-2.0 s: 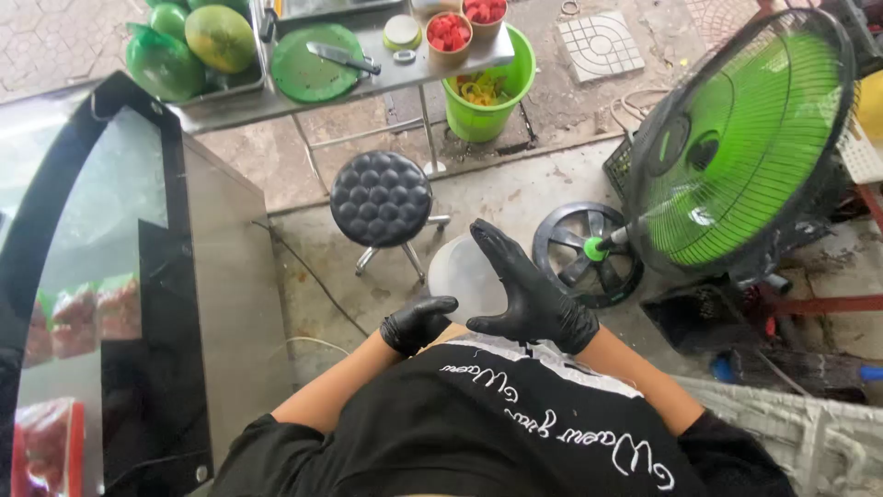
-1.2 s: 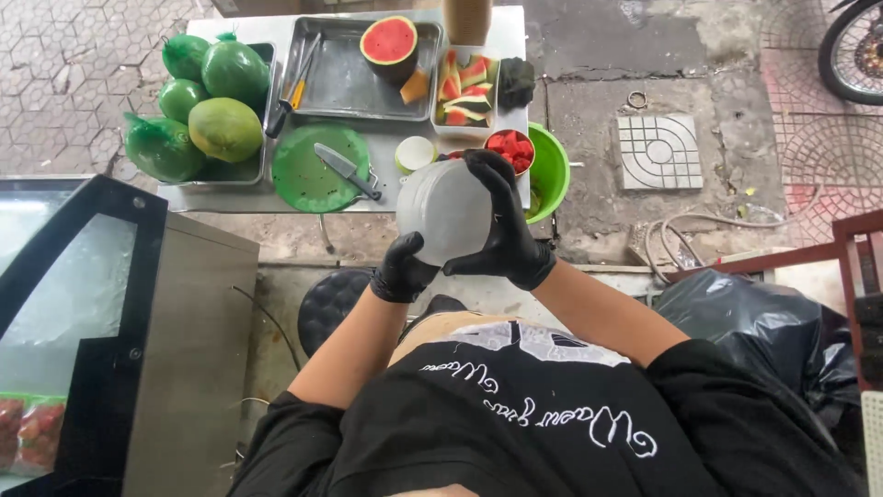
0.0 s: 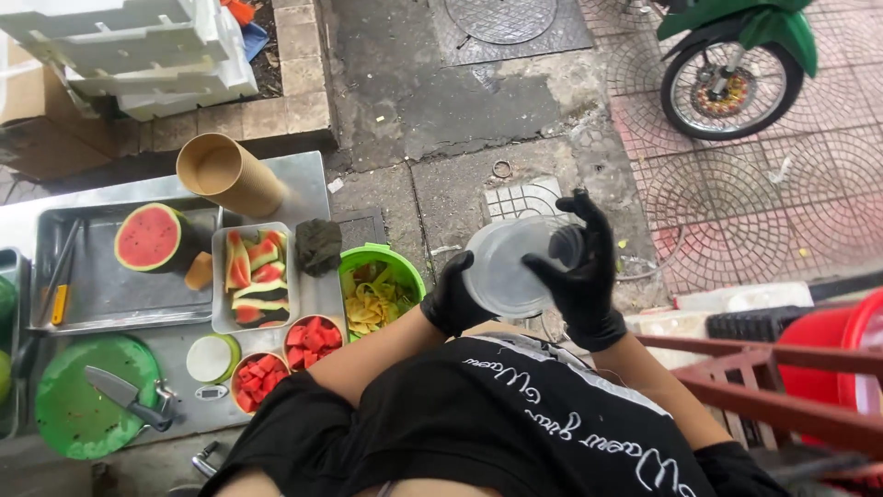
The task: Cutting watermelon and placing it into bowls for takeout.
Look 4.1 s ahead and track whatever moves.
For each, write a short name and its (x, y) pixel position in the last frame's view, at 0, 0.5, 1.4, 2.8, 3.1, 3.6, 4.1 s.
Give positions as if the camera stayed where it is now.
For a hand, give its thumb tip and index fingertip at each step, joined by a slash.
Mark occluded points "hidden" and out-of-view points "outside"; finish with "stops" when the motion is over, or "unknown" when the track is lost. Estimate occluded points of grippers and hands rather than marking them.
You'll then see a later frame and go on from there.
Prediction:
stack of translucent plastic lids: (508, 268) (432, 101) (336, 71) (115, 234) stops
clear round plastic lid: hidden (548, 96) outside (82, 193) (117, 137) (268, 228) (218, 170)
clear round plastic lid: hidden (552, 96) outside (80, 192) (114, 136) (267, 225) (216, 168)
paper bowl of large watermelon cubes: (313, 342) (313, 342) (313, 342) (313, 342) (337, 348) (341, 318) (236, 249)
left hand: (466, 253)/(521, 244) (402, 96)/(437, 76) (333, 52)/(324, 54) (375, 307)/(390, 325) (357, 345)/(352, 342) (382, 321)/(372, 323) (284, 255)/(267, 263)
right hand: (520, 266)/(577, 198) (520, 50)/(517, 77) (333, 21)/(348, 29) (90, 220)/(120, 227) (108, 187)/(139, 198) (280, 269)/(295, 270) (213, 221)/(222, 223)

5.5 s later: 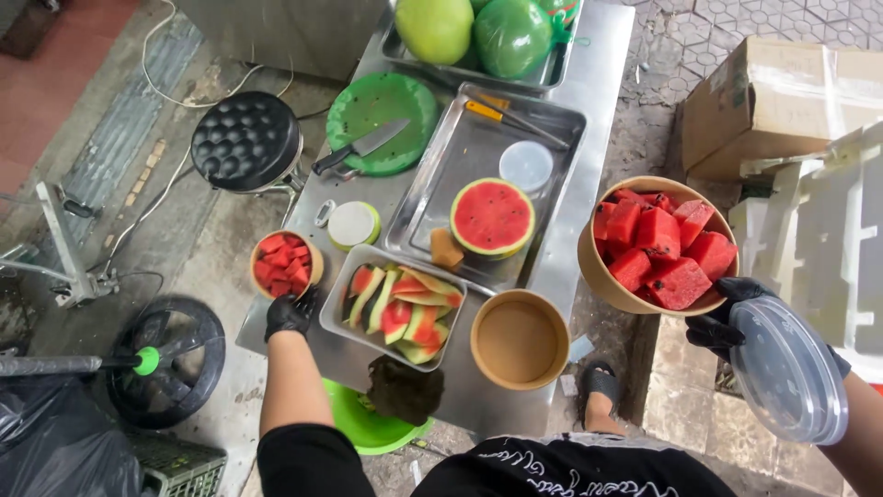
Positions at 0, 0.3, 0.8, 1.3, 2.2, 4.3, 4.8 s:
clear round plastic lid: (785, 370) (831, 301) outside outside outside outside outside
clear round plastic lid: (789, 370) (837, 300) outside outside outside outside outside
paper bowl of large watermelon cubes: (661, 247) (701, 205) (840, 106) outside outside hidden hidden
paper bowl of watermelon cubes: (284, 265) (249, 279) (481, 76) outside hidden hidden hidden
left hand: (292, 292)/(302, 283) (254, 311)/(257, 292) (485, 125)/(489, 108) outside outside unknown
right hand: (741, 304)/(725, 287) (783, 242)/(756, 235) outside outside outside outside outside

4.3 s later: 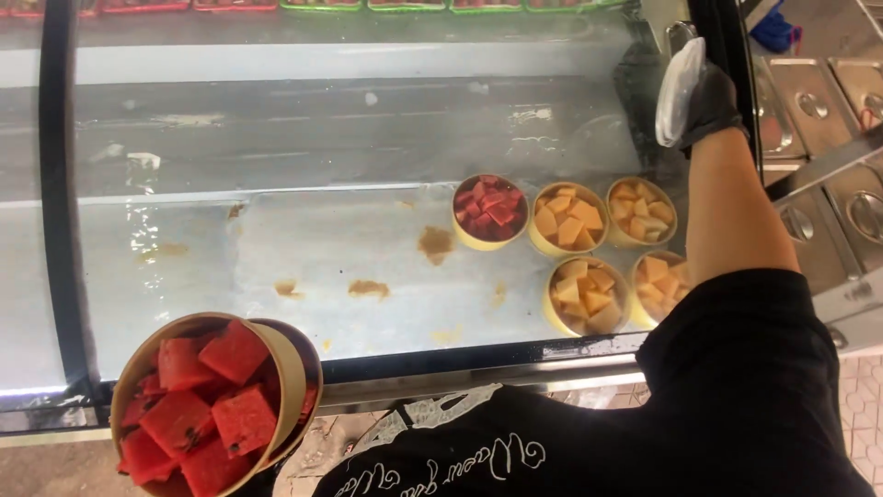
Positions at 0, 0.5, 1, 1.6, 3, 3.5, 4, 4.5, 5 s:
clear round plastic lid: (679, 91) (643, 93) (450, 116) (483, 286) (401, 230) stops
clear round plastic lid: (683, 92) (645, 94) (450, 118) (480, 290) (505, 297) (505, 297) (505, 297) hidden hidden
paper bowl of large watermelon cubes: hidden hidden (187, 393) (169, 402) (345, 317) (480, 277) (523, 272) (513, 286) (500, 284)
paper bowl of watermelon cubes: hidden hidden (261, 373) (246, 382) hidden (440, 292) (419, 264) (411, 257) (412, 257)
black-framed sliding glass door: (400, 186) (397, 188) (194, 215) (108, 269) stops
right hand: (665, 66)/(658, 71) (583, 109)/(579, 113) (466, 137)/(466, 139) (428, 279)/(438, 260) (417, 244)/(405, 219) (530, 266)/(520, 257) (557, 252)/(545, 245) (543, 257)/(529, 248) (529, 252)/(518, 247)

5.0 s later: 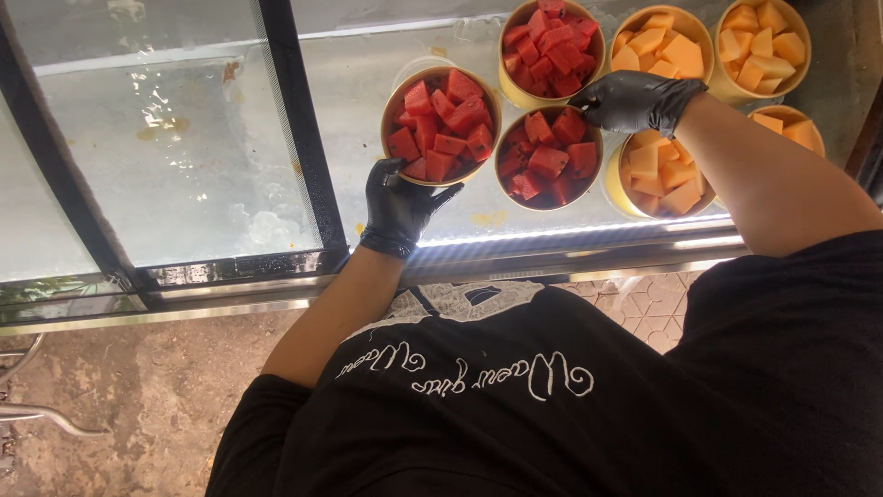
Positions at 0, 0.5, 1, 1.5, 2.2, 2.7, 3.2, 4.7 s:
paper bowl of large watermelon cubes: (548, 157) (566, 161) stops
paper bowl of watermelon cubes: (440, 126) (442, 127) (441, 130) (436, 50) (428, 75) (446, 76) (450, 78) (451, 85)
left hand: (398, 159)/(429, 134) (398, 158)/(426, 137) (403, 157)/(433, 139) (396, 71)/(415, 73) (376, 75)/(382, 65) (394, 90)/(397, 75) (381, 49)/outside (404, 103)/(416, 115)
right hand: (586, 115)/(571, 109) (608, 105)/(589, 97) (474, 155)/(476, 126) (478, 9)/outside (475, 37)/(464, 31) (520, 18)/outside unknown

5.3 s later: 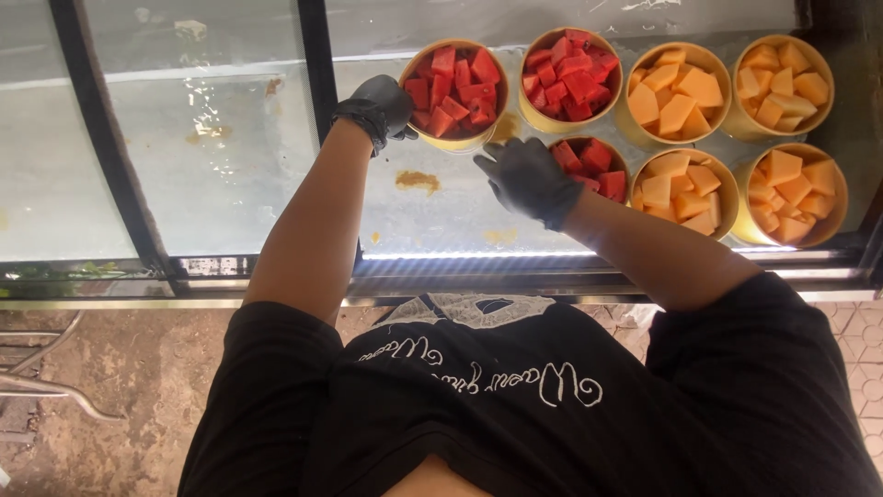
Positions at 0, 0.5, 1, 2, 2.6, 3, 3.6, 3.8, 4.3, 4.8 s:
paper bowl of large watermelon cubes: (589, 171) (589, 171) (589, 171) (589, 171) (589, 171) (589, 171) (589, 171) (589, 171) (589, 171) (576, 184)
paper bowl of watermelon cubes: (453, 91) (455, 95) (460, 98) (466, 99) (461, 92) (463, 97) (473, 97) stops
left hand: (406, 101)/(406, 117) (404, 115)/(402, 119) (418, 121)/(408, 123) (419, 115)/(425, 129) (420, 116)/(428, 129) (419, 117)/(426, 132) (435, 119)/(446, 123) (431, 109)/(444, 113) outside/(399, 4) (530, 172)/(535, 171)
right hand: (489, 178)/(479, 162) (481, 211)/(485, 210) (483, 221)/(484, 219) (502, 190)/(507, 153) (494, 190)/(493, 153) (482, 202)/(484, 158) (535, 217)/(533, 176) (587, 219)/(588, 187) (597, 279)/(592, 252) (603, 228)/(612, 235)

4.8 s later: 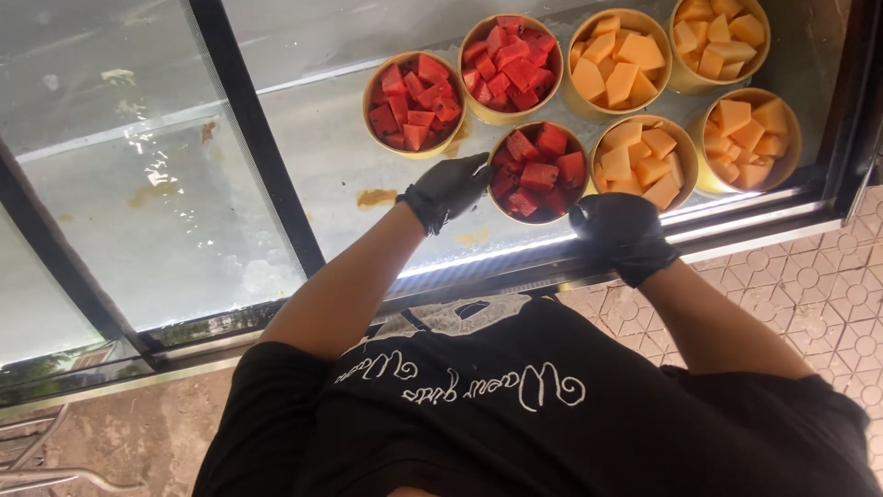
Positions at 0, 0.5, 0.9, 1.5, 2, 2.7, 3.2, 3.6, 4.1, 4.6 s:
black-framed sliding glass door: (72, 207) (72, 207) (36, 187) (98, 161) (252, 137) (444, 106) (317, 247) (317, 247) hidden hidden
left hand: (489, 168)/(495, 165) (432, 134)/(441, 117) outside outside unknown
right hand: (573, 209)/(583, 212) (611, 203)/(604, 205) (622, 235)/(614, 227) (612, 253)/(606, 241) (683, 244)/(684, 228) (736, 234)/(737, 220) (467, 315)/(444, 307) outside outside outside

